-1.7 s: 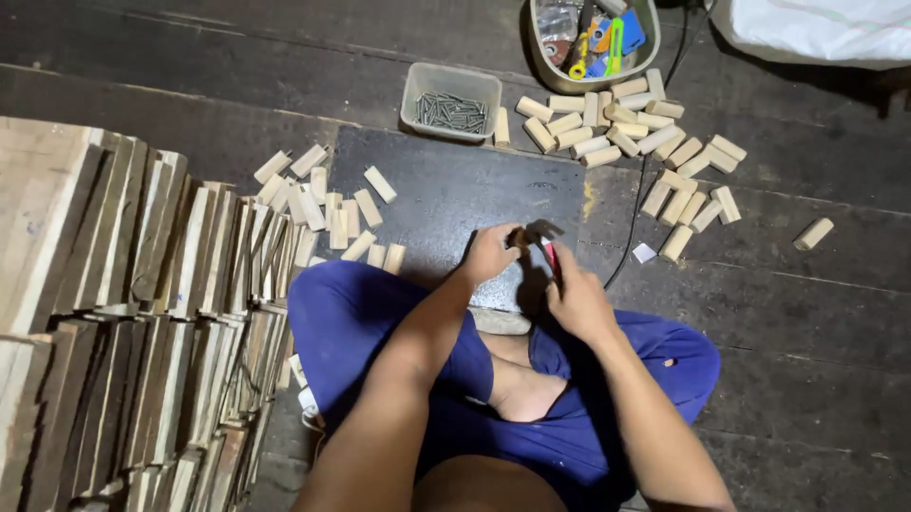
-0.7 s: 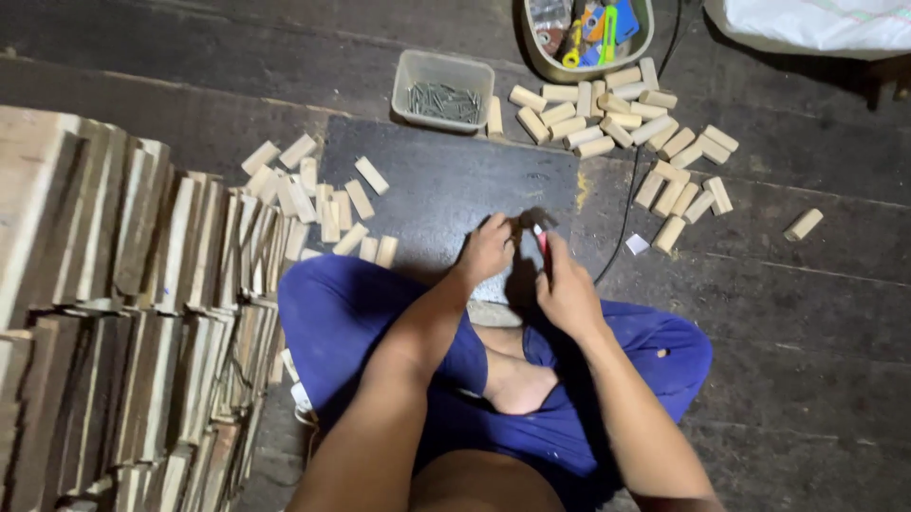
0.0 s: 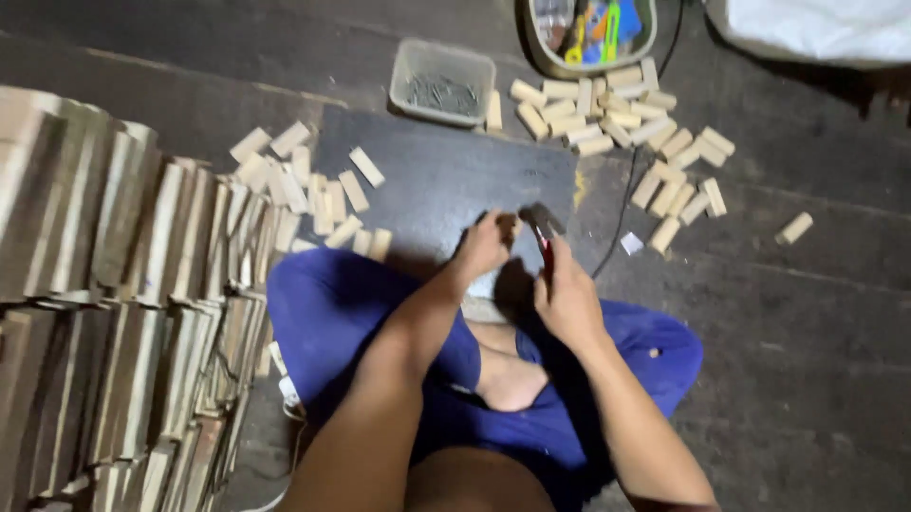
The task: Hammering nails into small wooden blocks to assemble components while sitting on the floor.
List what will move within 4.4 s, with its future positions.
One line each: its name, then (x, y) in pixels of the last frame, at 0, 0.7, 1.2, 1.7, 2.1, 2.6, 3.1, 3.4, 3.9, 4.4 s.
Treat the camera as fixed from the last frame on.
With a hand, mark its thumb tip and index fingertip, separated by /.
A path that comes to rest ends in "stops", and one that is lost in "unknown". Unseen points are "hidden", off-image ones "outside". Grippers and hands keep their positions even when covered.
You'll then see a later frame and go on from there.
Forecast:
claw hammer with red handle: (544, 236) (547, 249) (534, 249) (557, 253) (558, 243) (542, 253) (540, 258) (545, 258) (560, 249) (558, 261)
small wooden block: (507, 228) (518, 233) (507, 243) (508, 240) (517, 241) (513, 241) (510, 244) stops
right hand: (543, 285)/(547, 246) (545, 293)/(547, 258) (545, 280)/(541, 243) (549, 292)/(561, 252) (549, 282)/(562, 244) (542, 291)/(551, 257) (540, 292)/(546, 272) (539, 290)/(547, 266) (540, 282)/(565, 257) (545, 293)/(561, 269)

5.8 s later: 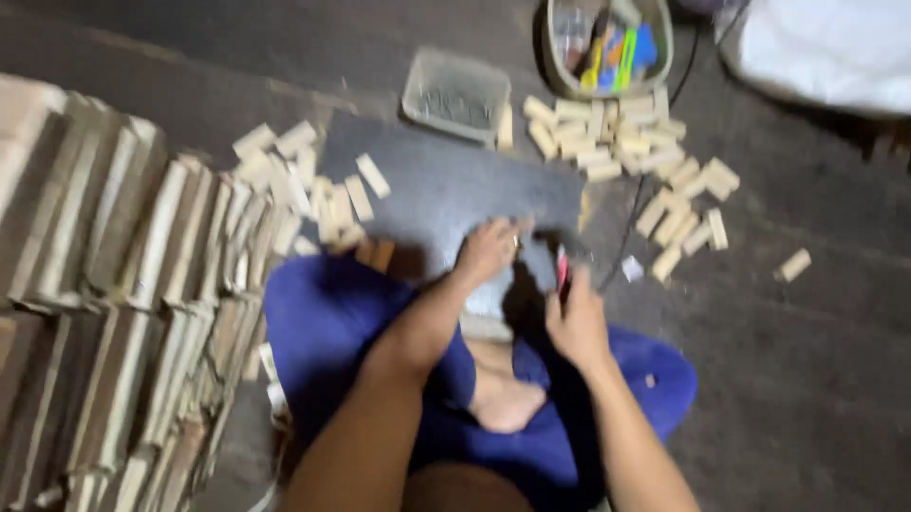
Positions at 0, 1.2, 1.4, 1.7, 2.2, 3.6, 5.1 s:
claw hammer with red handle: (561, 259) (636, 311) (604, 312) (609, 282) (614, 258) stops
small wooden block: (514, 239) (509, 251) (479, 220) (366, 205) hidden hidden hidden
small wooden block: (602, 171) (602, 171) (602, 171) (602, 171) (616, 167) (543, 233) (533, 232)
left hand: (514, 253)/(524, 229) (514, 257)/(509, 230) (479, 229)/(486, 194) (361, 222)/(368, 190) (460, 116)/(467, 109) (447, 99)/(449, 100) (464, 110)/(459, 112)
right hand: (551, 302)/(563, 284) (591, 303)/(608, 296) (579, 298)/(584, 298) (587, 271)/(611, 261) (612, 195)/(603, 177) (532, 247)/(538, 235) (511, 248)/(524, 227)

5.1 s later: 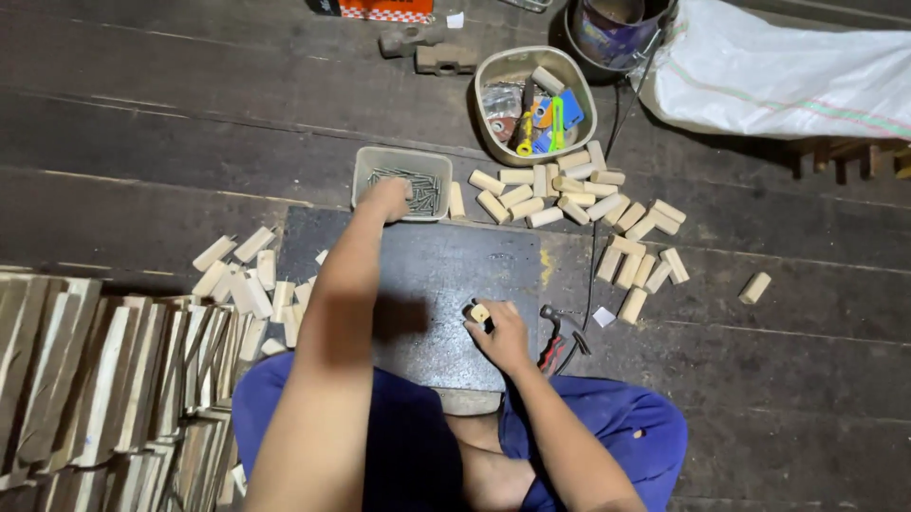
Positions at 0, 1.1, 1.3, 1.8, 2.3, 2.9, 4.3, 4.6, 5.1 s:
claw hammer with red handle: (557, 337) (566, 361) (569, 364) (571, 363) (567, 362) (564, 358) (563, 372) stops
small wooden block: (480, 314) (475, 331) (479, 331) (481, 336) (484, 339) (483, 339) (472, 336) stops
metal nail: hidden (459, 314) (466, 320) (472, 326) (478, 331) (477, 332) stops
left hand: (405, 200)/(402, 203) (471, 321)/(474, 308) (474, 324)/(478, 314) (474, 331)/(478, 322) (478, 338)/(485, 334) (470, 340)/(477, 341) (466, 326)/(471, 321) stops
right hand: (466, 328)/(476, 306) (529, 359)/(551, 332) (529, 360)/(550, 332) (529, 361)/(550, 333) (532, 362)/(552, 333) (530, 363)/(552, 332) (458, 343)/(470, 326) stops

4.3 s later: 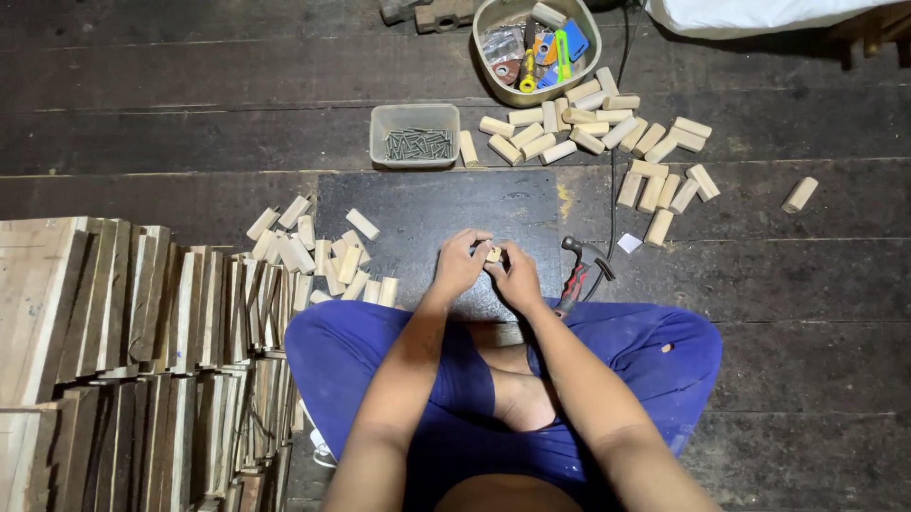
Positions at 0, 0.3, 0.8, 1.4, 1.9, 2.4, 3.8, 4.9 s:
claw hammer with red handle: (578, 272) (578, 272) (578, 272) (578, 272) (578, 272) (578, 272) (502, 249) (543, 262)
small wooden block: (494, 256) (494, 256) (495, 257) (495, 257) (495, 257) (495, 256) (476, 246) (497, 248)
left hand: (486, 245)/(491, 241) (486, 248)/(493, 244) (487, 248)/(493, 243) (490, 250)/(494, 245) (495, 256)/(498, 247) (498, 255)/(500, 248) (482, 256)/(476, 241) (509, 255)/(496, 240)
right hand: (485, 268)/(494, 251) (485, 267)/(493, 251) (485, 268)/(492, 250) (486, 268)/(494, 250) (489, 267)/(495, 249) (505, 271)/(510, 248) (507, 293)/(505, 248) (552, 304)/(552, 261)

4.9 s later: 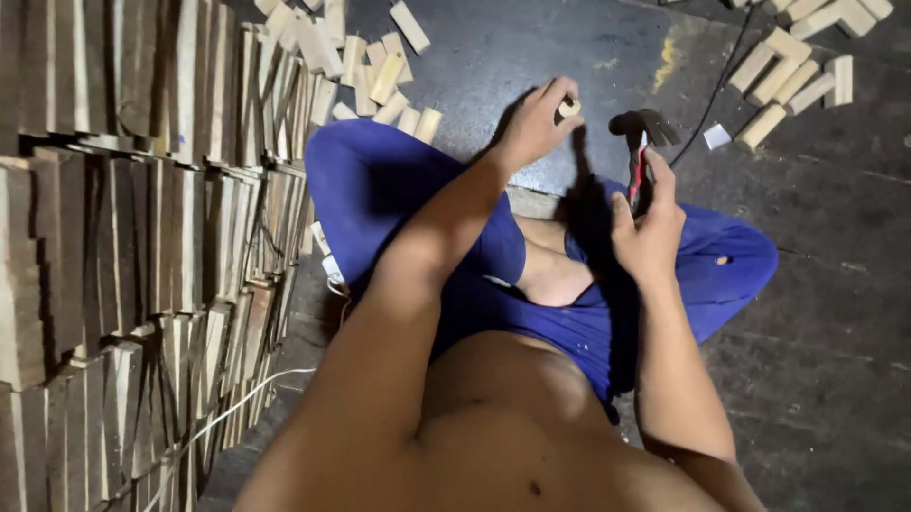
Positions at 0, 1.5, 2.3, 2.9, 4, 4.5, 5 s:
claw hammer with red handle: (639, 151) (603, 113) (597, 112) (594, 120) (630, 139) (614, 122) (590, 118)
left hand: (576, 122)/(571, 98) (568, 114)/(573, 93) (565, 114)/(581, 102) (561, 125)/(572, 108) (576, 135)/(578, 109) (568, 126)/(579, 114) (558, 130)/(573, 114)
right hand: (622, 201)/(650, 152) (597, 162)/(612, 106) (594, 167)/(610, 112) (588, 176)/(603, 125) (613, 187)/(642, 135) (597, 177)/(621, 122) (591, 176)/(599, 122)

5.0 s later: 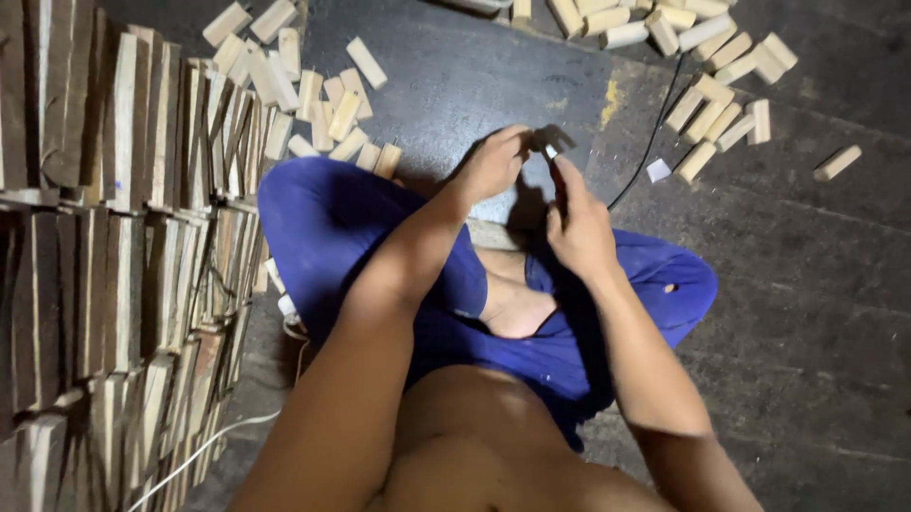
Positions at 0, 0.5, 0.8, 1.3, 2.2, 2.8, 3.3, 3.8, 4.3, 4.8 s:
claw hammer with red handle: (552, 156) (551, 157) (551, 161) (554, 157) (589, 159) (586, 136) (599, 155) (547, 154) (544, 160) (558, 148)
small wooden block: (524, 144) (521, 150) (515, 151) (517, 151) (513, 150) (507, 134) (516, 162) (509, 146) stops
left hand: (520, 160)/(533, 144) (523, 159)/(533, 151) (525, 156)/(527, 154) (523, 161)/(525, 156) (518, 163)/(520, 144) (511, 159)/(512, 152) (511, 164)/(515, 154) (514, 155)/(511, 152) (510, 156)/(510, 158) (509, 157)/(506, 151)
right hand: (555, 211)/(560, 160) (559, 215)/(559, 162) (557, 207)/(565, 157) (555, 209)/(564, 158) (561, 198)/(581, 174) (558, 190)/(571, 175) (575, 199)/(592, 183) (553, 199)/(566, 186) (554, 193)/(563, 180) (556, 186)/(567, 176)

